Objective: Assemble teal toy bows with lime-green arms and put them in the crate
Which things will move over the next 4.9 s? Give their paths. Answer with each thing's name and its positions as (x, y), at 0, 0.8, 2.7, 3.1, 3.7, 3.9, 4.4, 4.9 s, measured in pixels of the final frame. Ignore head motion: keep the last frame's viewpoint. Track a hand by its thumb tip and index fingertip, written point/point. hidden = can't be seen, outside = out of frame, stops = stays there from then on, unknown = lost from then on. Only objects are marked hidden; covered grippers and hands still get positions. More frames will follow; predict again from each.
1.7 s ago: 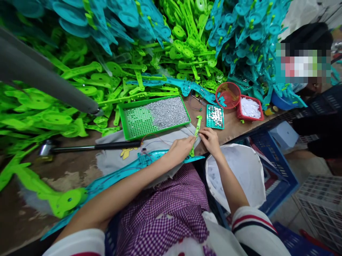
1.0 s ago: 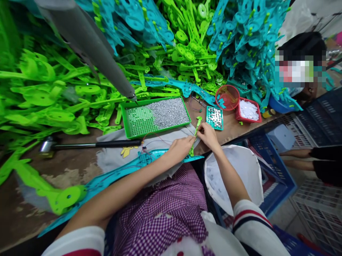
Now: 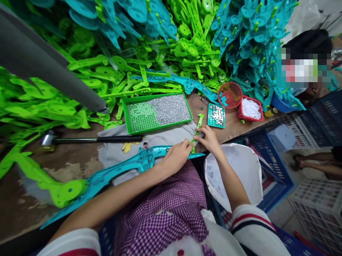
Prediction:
teal toy bow assembly: (145, 158) (145, 156) (146, 166) (146, 165) (143, 156) (139, 158) (143, 157) (143, 157)
lime-green bow arm base: (198, 131) (197, 133) (197, 130) (198, 131) (194, 138) stops
clear plastic blade insert: hidden hidden hidden hidden hidden hidden (168, 65) (180, 72)
left hand: (183, 151)/(192, 145) (177, 150)/(183, 149) (166, 147)/(174, 150) (167, 147)/(175, 151) (151, 157)/(171, 152) (136, 175)/(152, 164) (147, 175)/(159, 166) (156, 166)/(167, 159)
right hand: (195, 136)/(195, 130) (195, 140)/(195, 131) (181, 154)/(176, 151) (181, 154)/(176, 150) (181, 98)/(177, 96) (171, 72)/(171, 74) (172, 69)/(170, 70) (186, 80)/(189, 78)

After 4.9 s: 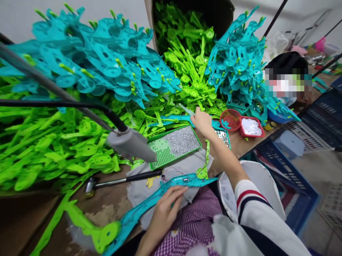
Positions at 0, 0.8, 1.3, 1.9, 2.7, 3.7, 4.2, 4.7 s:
lime-green bow arm base: (206, 161) (206, 161) (207, 154) (208, 155) (208, 156) (207, 156) stops
clear plastic blade insert: (188, 110) (221, 136) (208, 145) (208, 145) (208, 145) (218, 150) stops
left hand: (180, 196)/(189, 188) (199, 160)/(201, 157) (207, 165)/(206, 162) (207, 166)/(207, 163) (207, 165)/(207, 163) (210, 152)/(210, 146) stops
right hand: (193, 115)/(195, 112) (217, 150)/(218, 146) (207, 158)/(209, 149) (207, 159)/(209, 149) (208, 158)/(210, 149) (219, 153)/(216, 152) (218, 153)/(217, 153) (222, 154)/(220, 156)

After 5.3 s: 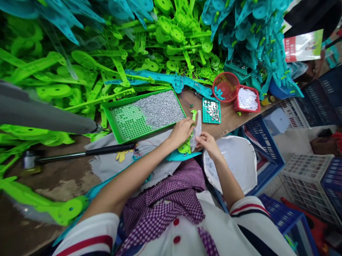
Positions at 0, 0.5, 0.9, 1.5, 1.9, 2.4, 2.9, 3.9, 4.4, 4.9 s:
lime-green bow arm base: (190, 134) (191, 133) (191, 133) (192, 128) (191, 126) (192, 127) (190, 130) (186, 137) stops
clear plastic blade insert: (198, 129) (195, 130) (195, 130) (195, 131) (194, 131) (195, 132) (190, 139) stops
lime-green arm with round end: hidden hidden hidden hidden hidden hidden hidden (127, 76) (157, 77) (169, 85)
left hand: (193, 126)/(195, 125) (193, 126)/(196, 125) (192, 127)/(196, 121) (194, 134)/(194, 120) (194, 133)/(195, 124) (194, 134)/(195, 124) (191, 132)/(197, 125) (151, 175)/(158, 164) (159, 156)/(164, 147) (168, 119)/(173, 110)
right hand: (196, 137)/(197, 135) (192, 138)/(196, 136) (192, 139)/(199, 128) (201, 127)/(200, 119) (196, 119)/(191, 115) (197, 119)/(193, 114) (169, 93)/(167, 84) (125, 78)/(130, 77) (171, 100)/(172, 103) (182, 99)/(181, 101)

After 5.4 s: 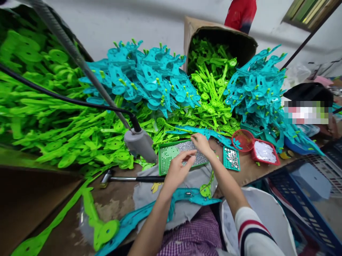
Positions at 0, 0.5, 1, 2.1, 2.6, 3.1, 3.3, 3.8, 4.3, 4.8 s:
lime-green arm with round end: (186, 133) (185, 133) (194, 142) (190, 137) (192, 136) (194, 134) (196, 135) (201, 128) (198, 123) (182, 180)
left hand: (194, 160)/(197, 154) (182, 192)/(187, 185) (180, 198)/(185, 192) (120, 195)/(122, 186) (121, 171)/(120, 162) (127, 170)/(128, 161) (130, 178)/(133, 168) (128, 199)/(133, 188) (138, 202)/(143, 190) (145, 187)/(149, 176)
right hand: (194, 138)/(193, 138) (190, 137)/(192, 138) (203, 146)/(204, 146) (198, 135)/(200, 138) (198, 135)/(199, 136) (200, 133)/(202, 136) (204, 133)/(207, 135) (200, 145)/(199, 141) (197, 143)/(199, 137) (188, 186)/(185, 178)

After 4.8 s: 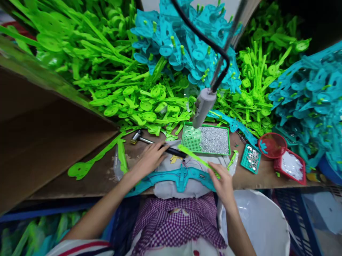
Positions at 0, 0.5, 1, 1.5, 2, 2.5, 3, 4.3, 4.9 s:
lime-green arm with round end: (198, 159) (162, 151) stops
teal bow half shell: (234, 124) (234, 124) (236, 119) (235, 114) (238, 119) stops
left hand: (166, 154)/(170, 145) (158, 158)/(160, 150) (160, 161)/(161, 155) (163, 160)/(164, 154) (167, 162)/(167, 155) (167, 163)/(168, 156) (181, 164)/(184, 157) (233, 175)/(234, 170) (232, 176)/(231, 169)
right hand: (208, 168)/(205, 160) (223, 140)/(218, 136) (228, 116)/(227, 110) (235, 114)/(235, 108) (237, 127)/(235, 127) (230, 125)/(228, 125) (232, 127)/(229, 127) (248, 173)/(249, 164) (235, 163)/(235, 155)

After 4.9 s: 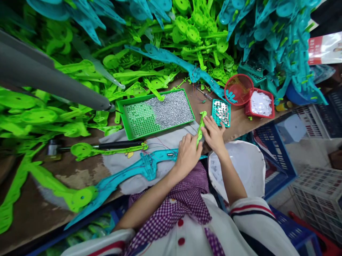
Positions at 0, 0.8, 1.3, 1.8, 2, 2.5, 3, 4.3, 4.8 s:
lime-green bow arm cover: (200, 130) (200, 130) (199, 135) (198, 136) (198, 137) (198, 136) (198, 136) (200, 130) (200, 124)
gray electric screwdriver: (48, 80) (48, 80) (48, 80) (48, 80) (48, 80) (48, 80) (48, 80) (49, 61) (124, 75)
left hand: (201, 143)/(200, 136) (200, 143)/(200, 136) (198, 144)/(198, 135) (198, 147)/(196, 137) (192, 144)/(191, 143) (193, 145)/(192, 143) (191, 143)/(191, 143) (199, 143)/(200, 134) (197, 141)/(198, 135)
right hand: (202, 128)/(202, 118) (202, 125)/(201, 117) (202, 123)/(200, 112) (202, 122)/(200, 112) (201, 123)/(199, 112) (203, 121)/(199, 111) (202, 121)/(199, 112) (37, 98)/(52, 53) (93, 82)/(110, 89)

